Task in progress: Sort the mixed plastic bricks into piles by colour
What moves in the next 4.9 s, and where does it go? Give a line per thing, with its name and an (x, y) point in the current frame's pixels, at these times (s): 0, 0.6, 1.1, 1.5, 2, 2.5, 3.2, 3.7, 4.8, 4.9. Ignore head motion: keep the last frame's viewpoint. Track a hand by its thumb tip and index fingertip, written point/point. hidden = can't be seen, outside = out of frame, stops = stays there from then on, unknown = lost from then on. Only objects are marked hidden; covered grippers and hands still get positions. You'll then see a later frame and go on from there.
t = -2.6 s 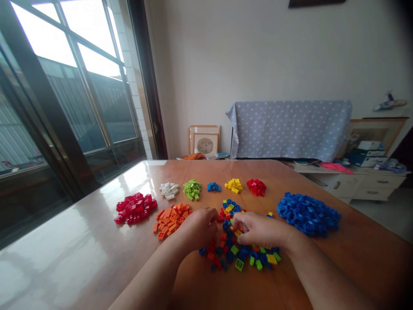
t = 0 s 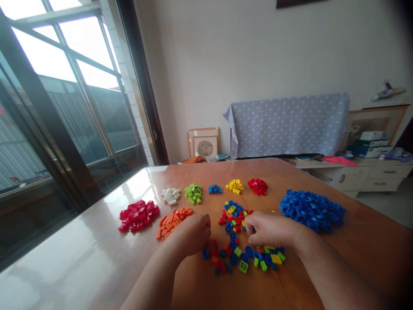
left hand: (203, 231)/(208, 234) (223, 246)/(229, 245) (223, 246)/(229, 245) (222, 213)/(222, 214) (226, 210)/(222, 213) (221, 209)/(219, 212) (227, 211)/(223, 215) (225, 212)/(223, 215) stops
right hand: (256, 242)/(256, 238) (243, 231)/(241, 230) (239, 224)/(235, 222) (230, 210)/(231, 212) (229, 210)/(229, 212) (231, 208)/(232, 211) (224, 215)/(228, 214) stops

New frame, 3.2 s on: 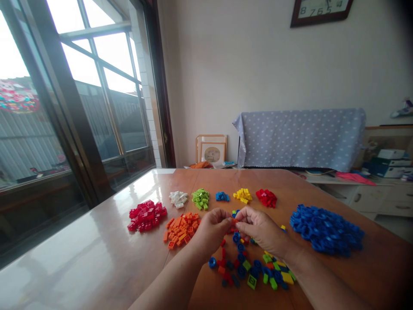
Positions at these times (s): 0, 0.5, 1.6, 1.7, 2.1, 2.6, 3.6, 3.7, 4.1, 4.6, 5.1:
left hand: (238, 220)/(233, 223) (235, 221)/(232, 223) (232, 222)/(235, 223) (231, 222)/(234, 222) (232, 219)/(232, 219) (234, 227)/(234, 219) (233, 226)/(236, 225) (228, 222)/(231, 222) (195, 212)/(197, 214) (190, 220)/(191, 227) (188, 214)/(192, 210)
right hand: (235, 224)/(238, 223) (235, 223)/(237, 223) (236, 224)/(236, 223) (235, 223)/(235, 222) (233, 221)/(235, 220) (234, 220)/(234, 218) (233, 219)/(234, 229) (236, 215)/(236, 227) (242, 211)/(241, 218) (245, 209)/(245, 215) (250, 205)/(248, 210)

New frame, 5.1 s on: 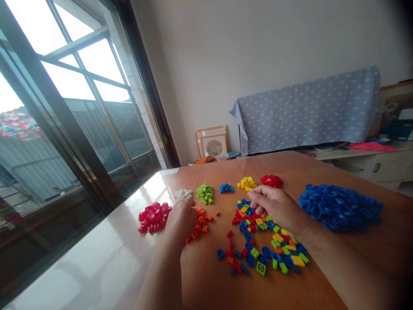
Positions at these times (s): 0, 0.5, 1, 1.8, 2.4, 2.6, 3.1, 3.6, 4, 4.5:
round blue brick: (220, 254) (220, 254) (220, 254) (220, 254) (237, 223) (242, 214) (253, 192) (335, 193) hidden hidden
pile of mixed-colour bricks: (260, 243) (260, 243) (260, 243) (260, 243) (260, 243) (260, 243) (260, 243) (260, 243) (260, 243) (262, 232)
left hand: (191, 211)/(195, 206) (217, 221)/(228, 216) (217, 216)/(223, 214) (222, 235)/(225, 232) (229, 230)/(230, 221) (237, 220)/(234, 210) (235, 206)/(231, 202) (235, 207)/(234, 208) (234, 208)/(235, 209) (233, 217)/(238, 209)
right hand: (250, 194)/(250, 199) (250, 194)/(249, 200) (251, 196)/(252, 204) (241, 225)/(236, 222) (243, 217)/(237, 216) (238, 229)/(229, 221) (251, 195)/(251, 193) (327, 189)/(335, 190) (336, 192)/(337, 192) (263, 218)/(258, 205)

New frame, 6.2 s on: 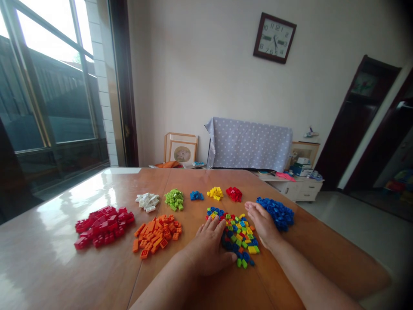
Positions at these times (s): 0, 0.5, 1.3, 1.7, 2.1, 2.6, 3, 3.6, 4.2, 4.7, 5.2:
left hand: (237, 261)/(226, 222) (235, 260)/(228, 221) (205, 233)/(211, 232) (205, 230)/(211, 228) (206, 232)/(211, 230) (206, 230)/(208, 230) (207, 232)/(209, 232) (208, 228)/(209, 230) (208, 227)/(209, 230) (214, 222)/(214, 216) (217, 221)/(216, 214)

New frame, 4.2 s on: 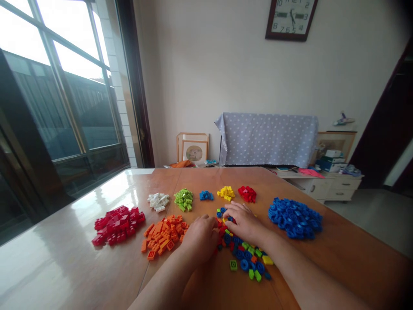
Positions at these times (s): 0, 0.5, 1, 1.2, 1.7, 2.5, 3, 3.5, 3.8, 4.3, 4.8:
small yellow brick: (225, 220) (227, 214) (222, 218) (220, 219) (220, 222) (220, 223) (219, 223) (222, 223) (225, 224) (239, 204) (234, 201)
left hand: (216, 231)/(217, 233) (221, 226)/(222, 219) (225, 225)/(224, 216) (221, 226)/(225, 218) (219, 231)/(224, 222) (220, 231)/(225, 223) (216, 231)/(222, 223) (219, 231)/(223, 222) (224, 232)/(225, 217) (216, 225)/(220, 221) (216, 222)/(218, 221)
right hand: (228, 223)/(224, 220) (230, 218)/(226, 210) (235, 218)/(226, 206) (246, 208)/(240, 203) (259, 225)/(257, 226) (255, 221)/(251, 222) (254, 217)/(254, 217) (234, 219)/(231, 220) (226, 229)/(226, 229) (239, 206)/(242, 208) (237, 199)/(237, 200)

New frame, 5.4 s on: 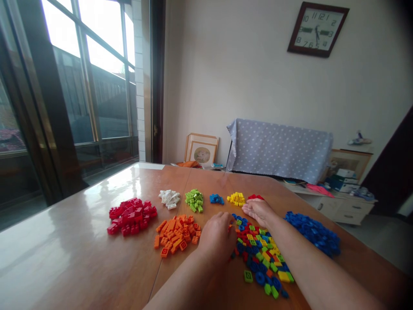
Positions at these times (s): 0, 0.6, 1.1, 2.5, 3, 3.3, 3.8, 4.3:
small lime green brick: hidden hidden hidden (244, 224) (237, 221) (227, 211) (200, 194) hidden
left hand: (231, 229)/(234, 227) (231, 236)/(235, 234) (233, 244)/(236, 246) (232, 232)/(234, 226) (234, 231)/(236, 230) (229, 214)/(224, 213) (201, 195)/(196, 194) (196, 193)/(194, 192)
right hand: (246, 204)/(247, 201) (260, 228)/(262, 233) (265, 229)/(260, 230) (246, 220)/(246, 226) (243, 222)/(243, 228) (259, 213)/(259, 219) (268, 206)/(266, 212) (271, 204)/(268, 209)

